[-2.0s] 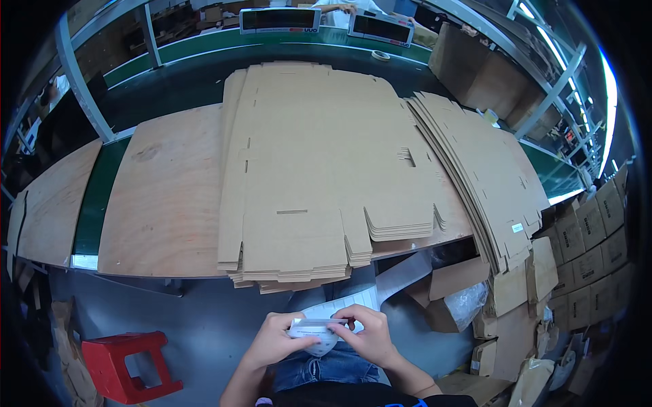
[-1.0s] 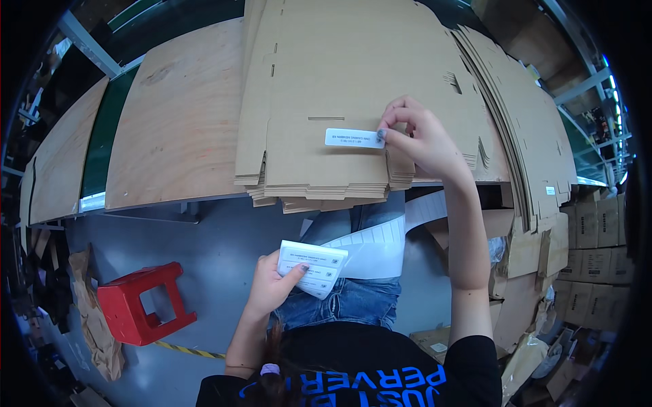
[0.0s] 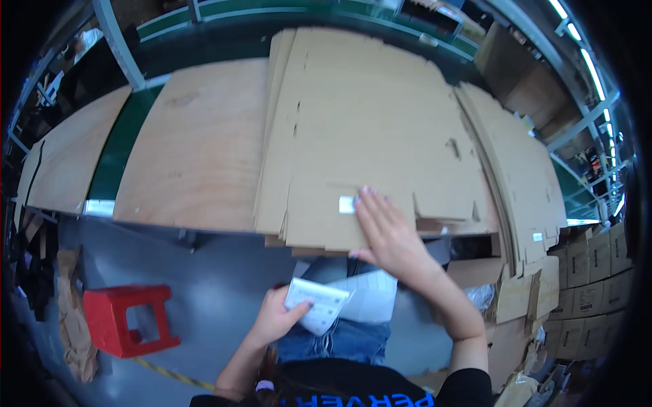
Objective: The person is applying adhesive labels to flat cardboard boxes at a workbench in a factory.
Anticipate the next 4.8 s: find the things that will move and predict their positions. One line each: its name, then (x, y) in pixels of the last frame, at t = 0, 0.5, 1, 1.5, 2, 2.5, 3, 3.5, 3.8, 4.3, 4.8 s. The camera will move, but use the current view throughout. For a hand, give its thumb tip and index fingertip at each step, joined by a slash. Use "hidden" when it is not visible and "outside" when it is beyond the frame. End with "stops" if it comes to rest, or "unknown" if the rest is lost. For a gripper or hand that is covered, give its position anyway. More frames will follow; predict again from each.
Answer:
white label backing strip: (321, 304) (320, 304) (319, 300) (338, 305) (334, 283) (333, 295) (337, 312) (342, 309) (344, 309) (337, 324) (323, 321)
flat cardboard box blank: (367, 132) (367, 132) (370, 134) (361, 115) (351, 112) (356, 113) (370, 106) (369, 147) stops
white printed label: (357, 206) (360, 204) (363, 211) (354, 163) (343, 183) (346, 184) (365, 137) (374, 159) stops
white printed label: hidden hidden hidden hidden hidden hidden hidden hidden (346, 301) (368, 228) (357, 228)
left hand: (308, 305)/(308, 298) (309, 304)/(309, 295) (308, 301)/(309, 292) (324, 300)/(327, 288) (320, 285)/(327, 271) (316, 295)/(323, 281) (331, 311)/(336, 294) (333, 307)/(331, 300) (338, 313)/(337, 303) (326, 333)/(325, 322) (312, 329)/(311, 317)
right hand: (349, 250)/(360, 200) (343, 253)/(341, 211) (383, 240)/(368, 209) (361, 194)/(339, 168) (353, 217)/(331, 190) (351, 219)/(336, 188) (389, 169)/(368, 145) (354, 294)/(346, 270) (364, 308)/(362, 299) (390, 228)/(387, 227) (376, 236)/(369, 219)

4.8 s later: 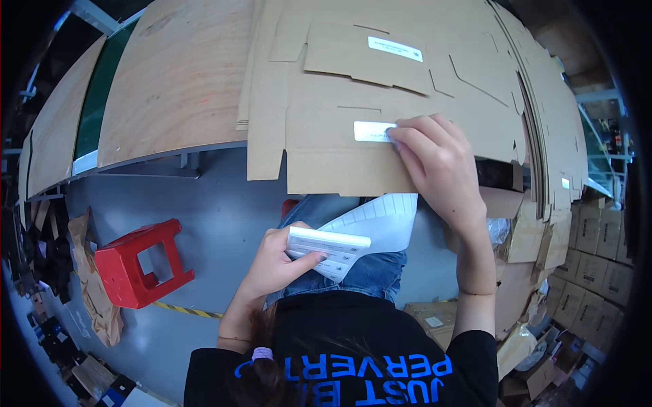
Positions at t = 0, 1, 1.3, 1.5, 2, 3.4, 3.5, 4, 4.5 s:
white label backing strip: (334, 249) (323, 235) (332, 236) (320, 235) (331, 220) (315, 230) (306, 230) (307, 225) (306, 223)
flat cardboard box blank: (392, 12) (366, 15) outside (385, 1) outside outside outside outside outside
flat cardboard box blank: (341, 122) (361, 135) hidden hidden hidden hidden hidden hidden hidden
white printed label: (395, 49) (402, 89) (388, 32) (391, 58) (389, 42) (390, 40) (390, 39) (381, 39) (379, 44)
white printed label: hidden hidden hidden hidden (320, 194) (388, 129) stops
left hand: (321, 259)/(320, 243) (314, 244)/(323, 204) (318, 245)/(328, 209) (307, 240)/(307, 204) (317, 214)/(313, 192) (309, 238)/(306, 206) (299, 231)/(291, 187) stops
right hand: (401, 145)/(392, 121) (409, 132)/(402, 95) (395, 70)/(373, 38) (397, 93)/(376, 64) (358, 196)/(348, 171) (378, 81)/(389, 50) (381, 75)/(386, 43) (370, 70)/(369, 44) (368, 73)/(366, 49)

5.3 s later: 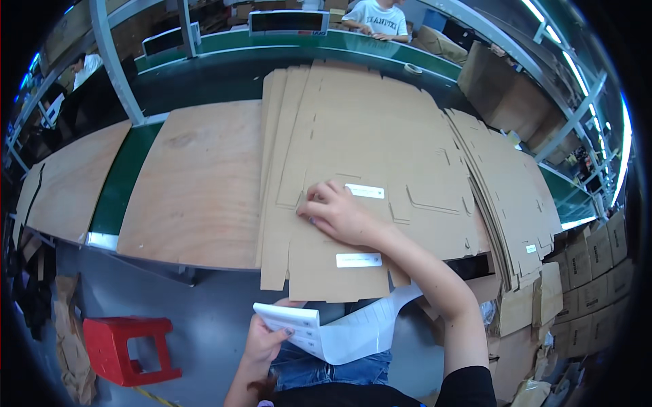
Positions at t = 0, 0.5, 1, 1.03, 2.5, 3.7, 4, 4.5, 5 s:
white label backing strip: (301, 329) (301, 328) (298, 323) (296, 321) (302, 315) (310, 337) (303, 349) (320, 341) (331, 344)
flat cardboard box blank: (372, 137) (379, 128) (379, 126) (377, 125) (337, 201) (351, 181) (356, 151) (353, 189) (353, 189)
white printed label: (365, 191) (367, 188) (375, 186) (374, 185) (336, 237) (363, 214) (353, 180) (363, 202) (363, 202)
left hand: (294, 335)/(291, 301) (292, 333)/(290, 299) (288, 336)/(298, 302) (287, 334)/(295, 300) (287, 314)/(281, 293) (296, 340)/(298, 323) (283, 358)/(285, 335) (306, 341)/(305, 330) (325, 354)/(321, 343)
right hand: (313, 216)/(306, 213) (307, 221)/(309, 214) (312, 222)/(316, 214) (312, 222)/(315, 215) (316, 255)/(304, 227) (382, 237)/(371, 218) (364, 204)/(352, 186) (345, 293)/(341, 270) (361, 325)/(359, 323)

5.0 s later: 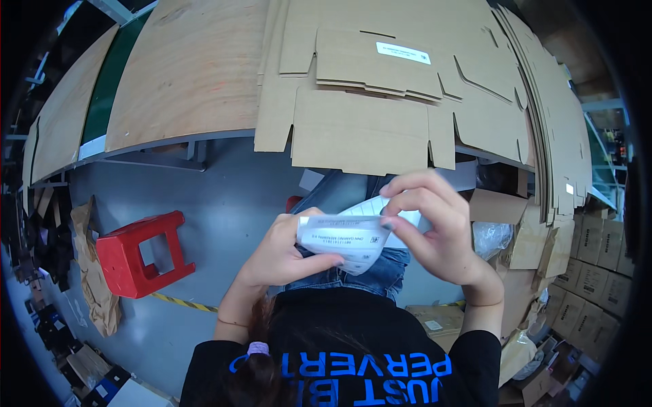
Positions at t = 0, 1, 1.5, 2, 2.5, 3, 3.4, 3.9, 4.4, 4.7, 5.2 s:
white label backing strip: (346, 239) (335, 246) (332, 234) (335, 210) (328, 226) (336, 238) (340, 235) (356, 224) (348, 229) (342, 227) (330, 220)
flat cardboard box blank: (397, 18) (397, 18) (397, 18) outside (375, 34) (393, 10) (390, 2) (403, 18) (403, 18) (403, 18) (398, 6)
flat cardboard box blank: (357, 124) (357, 124) (357, 124) (350, 120) (348, 138) hidden hidden hidden hidden hidden hidden
white printed label: (403, 53) (403, 53) (403, 53) (394, 49) (390, 92) (423, 58) (407, 50) (406, 51) (406, 51) (406, 51) (392, 45)
white printed label: (348, 222) (390, 118) (393, 118) (392, 118) hidden hidden hidden hidden hidden hidden hidden
white printed label: hidden hidden hidden hidden hidden hidden hidden (397, 191) (391, 120) stops
left hand: (337, 252)/(333, 235) (322, 260)/(318, 242) (323, 249)/(327, 217) (322, 224)/(322, 175) (310, 240)/(318, 214) (337, 244)/(346, 222) (331, 234)/(330, 223) (349, 238)/(347, 218) (338, 240)/(338, 219) (333, 238)/(335, 215) (325, 224)/(320, 195)
right hand: (390, 217)/(389, 214) (422, 113)/(421, 105) (366, 164)/(375, 134) (381, 79)/(392, 57) (383, 122)/(401, 113) (434, 102)/(421, 63) (392, 103)/(390, 77) (397, 189)/(396, 181) (412, 122)/(410, 121) (402, 142)/(399, 126) (392, 78)/(393, 54)

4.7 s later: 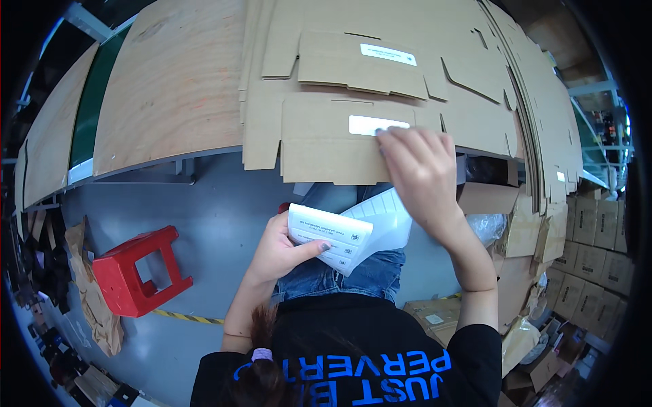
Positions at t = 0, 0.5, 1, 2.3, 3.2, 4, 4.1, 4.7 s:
white label backing strip: (334, 237) (322, 232) (330, 239) (338, 239) (343, 239) (329, 238) (320, 241) (331, 237)
flat cardboard box blank: (385, 18) (376, 8) (373, 26) (380, 33) (380, 33) (380, 33) (387, 25) (400, 38)
flat cardboard box blank: (336, 127) (336, 134) (337, 144) hidden hidden hidden hidden hidden
white printed label: (388, 54) (372, 49) (378, 83) (383, 75) (383, 75) (383, 75) (377, 72) (401, 141)
white printed label: hidden hidden hidden (333, 223) (379, 140) (369, 138) (369, 138) hidden
left hand: (326, 249)/(326, 226) (317, 237)/(309, 208) (320, 255)/(312, 231) (332, 239)/(331, 226) (339, 252)/(339, 232) (318, 252)/(318, 227) (313, 247)/(312, 212) (316, 248)/(317, 196)
right hand: (387, 147)/(383, 132) (374, 82)/(374, 57) (392, 112)/(391, 97) (359, 239)/(359, 214) (406, 140)/(404, 138) (376, 142)/(373, 121) (381, 100)/(379, 78) (393, 180)/(392, 153)

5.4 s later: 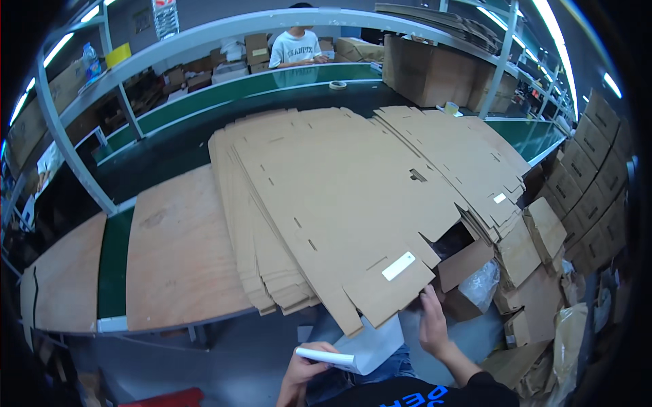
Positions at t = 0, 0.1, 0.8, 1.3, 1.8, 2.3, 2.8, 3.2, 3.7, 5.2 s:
white label backing strip: (346, 356) (334, 354) (349, 317) (462, 273) (392, 303) (382, 306) (343, 332) (334, 340) (336, 349) (324, 321)
flat cardboard box blank: (346, 193) (343, 193) (377, 201) (478, 162) (457, 158) (448, 153) stops
white printed label: (398, 266) (397, 267) (427, 263) (524, 228) (506, 197) (500, 201) stops
left hand: (328, 369)/(331, 362) (321, 364)/(322, 352) (338, 319)/(338, 299) (462, 272)/(462, 261) (388, 301)/(388, 291) (374, 308)/(374, 295) (318, 342)/(318, 334) (273, 387)/(272, 367) outside (323, 322)/(317, 311)
right hand: (419, 315)/(418, 296) (417, 322)/(421, 301) (424, 294)/(429, 275) (512, 257)/(516, 244) (511, 207)/(507, 203) (515, 201)/(522, 193) (483, 197)/(484, 188) (379, 281)/(370, 269) (382, 366)/(346, 331) (338, 298)/(335, 292)

